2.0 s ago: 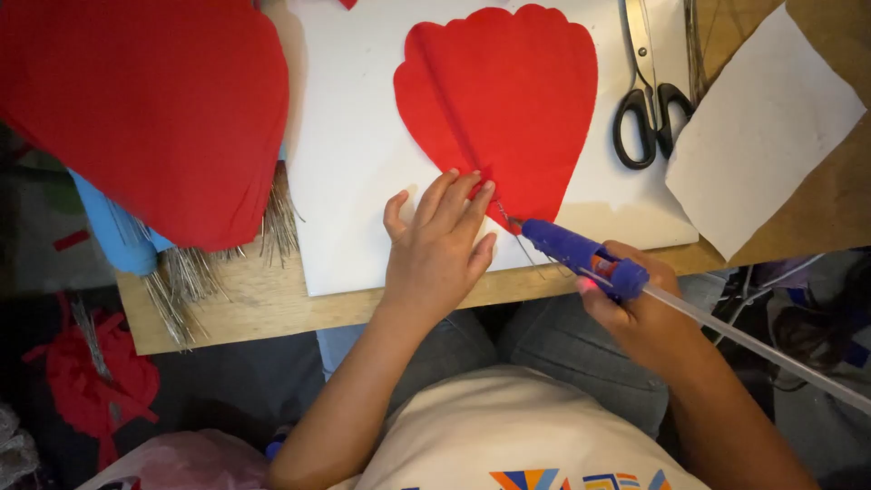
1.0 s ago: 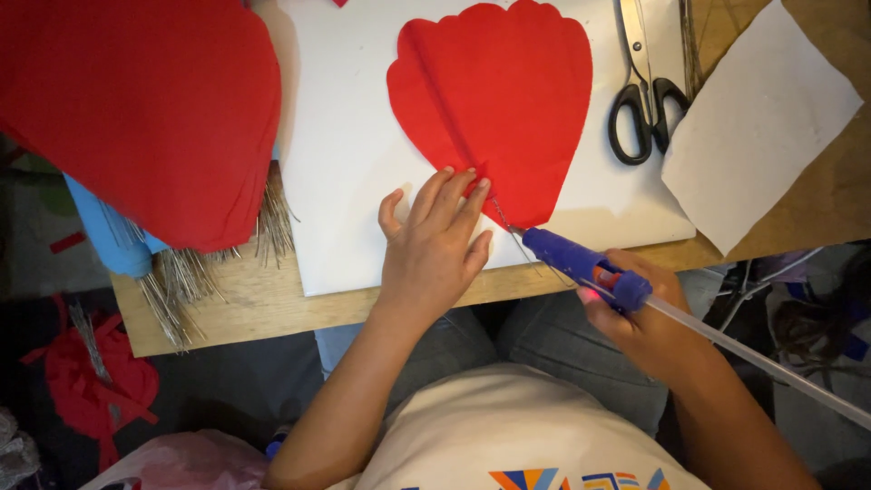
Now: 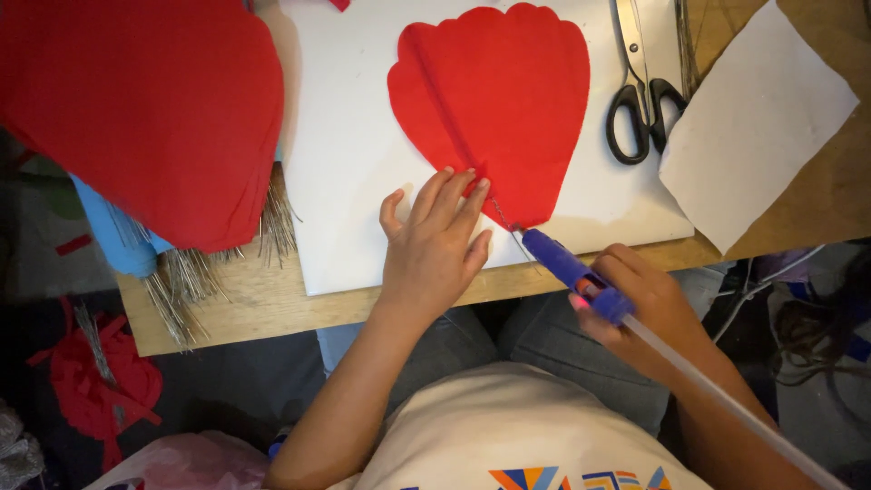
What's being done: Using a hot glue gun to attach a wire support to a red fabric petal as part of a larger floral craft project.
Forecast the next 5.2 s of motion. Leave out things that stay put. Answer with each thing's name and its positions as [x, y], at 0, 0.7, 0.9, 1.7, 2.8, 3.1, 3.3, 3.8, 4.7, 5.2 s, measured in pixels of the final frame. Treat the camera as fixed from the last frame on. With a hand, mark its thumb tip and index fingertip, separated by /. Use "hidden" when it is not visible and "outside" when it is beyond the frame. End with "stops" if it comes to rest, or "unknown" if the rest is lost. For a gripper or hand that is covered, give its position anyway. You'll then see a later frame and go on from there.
blue hot glue gun: [577, 275] [758, 171] stops
red fabric petal with wire rib: [490, 106] [490, 106] [490, 106] [490, 106] [490, 106] [490, 106] [490, 106] [490, 106] [460, 154] [433, 181]
left hand: [486, 230]/[485, 186] [483, 229]/[474, 167] [483, 233]/[465, 167] [485, 231]/[485, 189] [484, 231]/[492, 199] [489, 232]/[497, 204] [489, 238]/[506, 220] [484, 224]/[473, 158] [484, 180]/[427, 115] [516, 185]/[471, 107]
right hand: [574, 303]/[589, 290] [751, 221]/[782, 206] [654, 192]/[653, 169] [501, 220]/[503, 218] [510, 233]/[501, 220] [521, 251]/[509, 233] [567, 241]/[544, 207] [499, 262]/[498, 197] [808, 330]/[809, 267] [789, 300]/[860, 234]

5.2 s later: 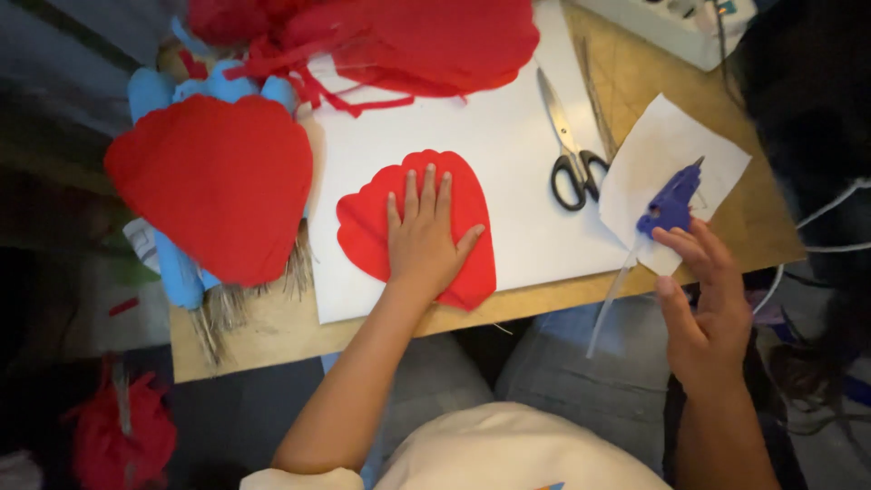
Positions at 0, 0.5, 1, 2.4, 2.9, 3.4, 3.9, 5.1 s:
red fabric petal with wire rib: [419, 229] [395, 258] [454, 235] [438, 210] stops
thin metal wire: hidden hidden hidden [609, 46] [612, 40] outside [534, 248] hidden
left hand: [480, 225]/[443, 172] [459, 260]/[421, 208] [515, 240]/[482, 188] [375, 115]/[375, 94] [377, 114]/[378, 96] [379, 108]/[381, 87] [510, 206]/[513, 161] [461, 154]/[479, 133]
right hand: [665, 278]/[694, 225] [496, 313]/[499, 262] [714, 258]/[734, 269] [586, 140]/[595, 135] [607, 98]/[611, 99] [681, 46]/[677, 57] [535, 294]/[538, 294] [423, 355]/[418, 345]

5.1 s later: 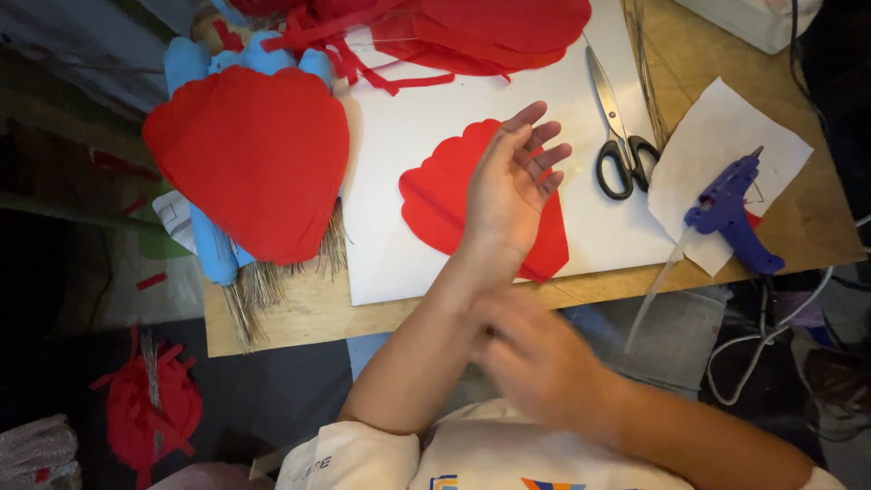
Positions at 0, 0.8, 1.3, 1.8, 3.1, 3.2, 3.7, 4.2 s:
thin metal wire: hidden [345, 365] hidden hidden [535, 199] [531, 207] [522, 214] [511, 196]
left hand: [521, 131]/[540, 109] [523, 138]/[532, 116] [532, 142]/[540, 122] [538, 147]/[550, 130] [549, 219]/[546, 188] [538, 211]/[536, 182] [533, 213]/[538, 201] [523, 182]/[531, 177]
right hand: [476, 341]/[471, 330] [460, 328]/[474, 331] [496, 280]/[497, 274] [478, 297]/[473, 294] [566, 296]/[562, 298] [570, 303]/[566, 310] [581, 288]/[563, 276] [571, 271]/[546, 270]

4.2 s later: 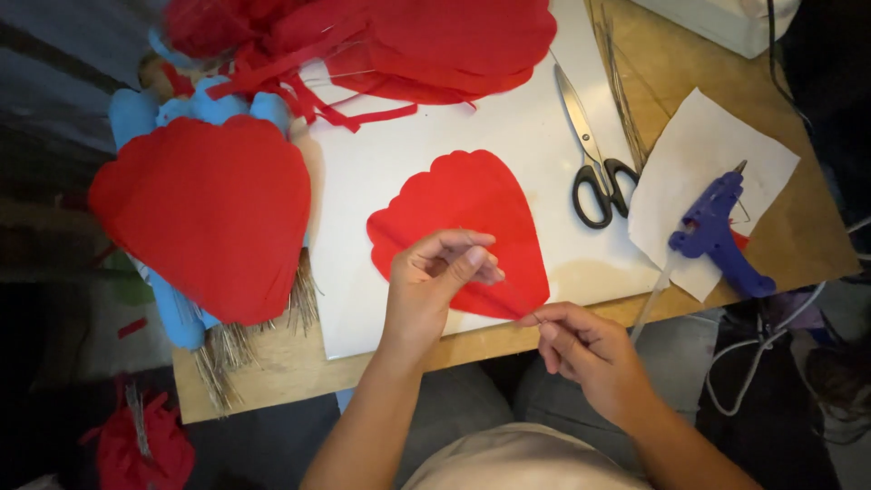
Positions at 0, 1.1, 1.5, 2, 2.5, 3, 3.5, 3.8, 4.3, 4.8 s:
thin metal wire: [470, 269] [491, 221] [478, 215] [467, 213] [464, 211] [465, 213] [468, 211] [441, 207] stops
left hand: [482, 251]/[492, 241] [514, 249]/[514, 236] [499, 240]/[499, 226] [510, 251]/[508, 241] [526, 270]/[516, 249] [526, 271]/[518, 251] [523, 271]/[519, 249] [497, 255]/[492, 235] [512, 263]/[510, 245] [503, 255]/[499, 238]
right hand: [546, 325]/[522, 323] [543, 303]/[531, 307] [545, 303]/[529, 296] [548, 298]/[530, 295] [544, 304]/[529, 299] [544, 307]/[529, 300] [547, 311]/[532, 302] [559, 306]/[541, 292] [553, 309]/[537, 298] [574, 305]/[555, 300]

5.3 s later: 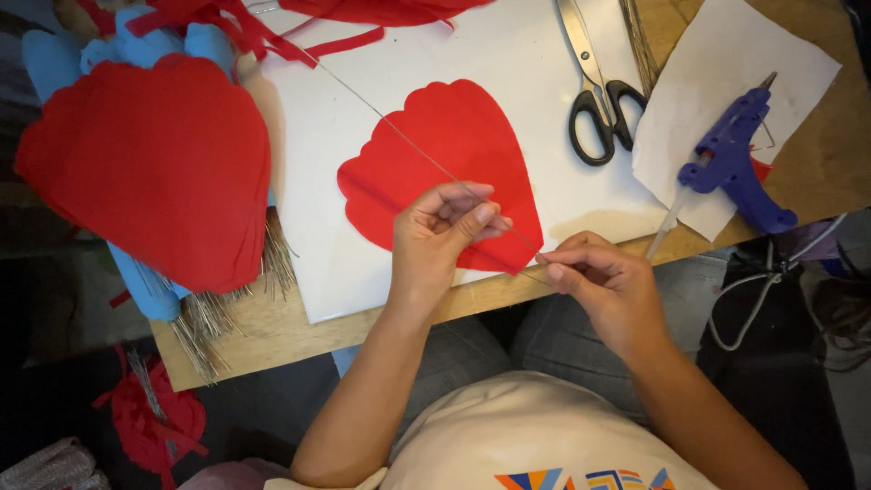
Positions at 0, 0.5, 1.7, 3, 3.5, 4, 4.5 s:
red fabric petal with wire rib: [441, 173] [441, 173] [441, 173] [441, 173] [431, 188] [419, 180] [416, 181]
thin metal wire: [422, 152] [436, 144] [482, 143] [473, 250] [547, 176] [509, 198] [483, 180]
left hand: [491, 207]/[488, 187] [502, 214]/[494, 188] [528, 234]/[519, 197] [452, 207]/[409, 144] [475, 266]/[456, 183] [478, 221]/[442, 152] [471, 195]/[441, 136]
right hand: [547, 269]/[543, 259] [535, 277]/[532, 266] [540, 281]/[536, 269] [560, 282]/[537, 268] [567, 240]/[574, 227] [519, 238]/[524, 231] [507, 217]/[505, 210]

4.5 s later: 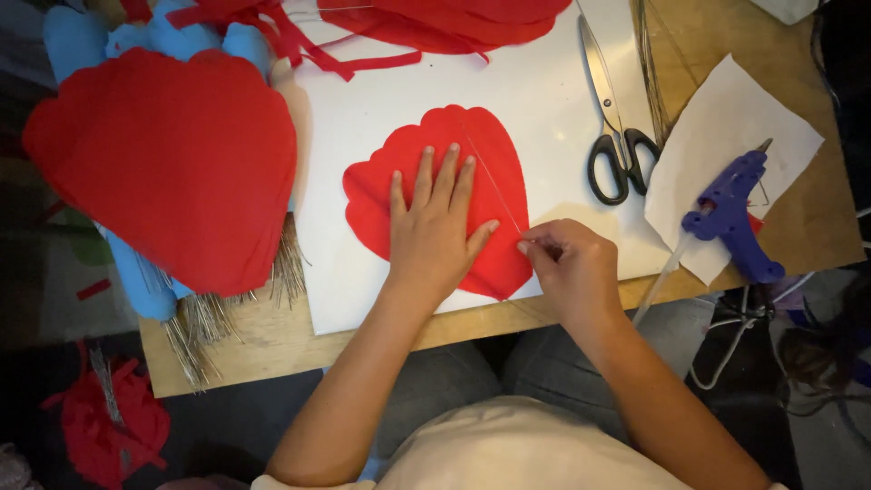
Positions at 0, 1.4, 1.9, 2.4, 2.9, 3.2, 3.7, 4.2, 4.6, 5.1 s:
red fabric petal with wire rib: [440, 200] [440, 200] [440, 200] [440, 200] [440, 200] [440, 200] [440, 200] [440, 200] [441, 215] [444, 231]
thin metal wire: [506, 207] [493, 209] [491, 208] [490, 207] [498, 217] [496, 217] [496, 217] [496, 219] [500, 241] [505, 258]
left hand: [496, 220]/[472, 161] [492, 226]/[459, 155] [494, 225]/[462, 156] [495, 226]/[463, 159] [493, 226]/[462, 159] [504, 229]/[463, 158] [525, 247]/[464, 157] [522, 249]/[464, 157] [521, 262]/[461, 168] [522, 280]/[466, 184]
right hand: [526, 244]/[526, 237] [517, 241]/[513, 241] [516, 241]/[511, 239] [517, 243]/[513, 238] [552, 304]/[551, 296] [548, 308]/[546, 302] [548, 309]/[545, 305] [546, 309]/[548, 306] [608, 293]/[607, 287] [773, 261]/[806, 226]

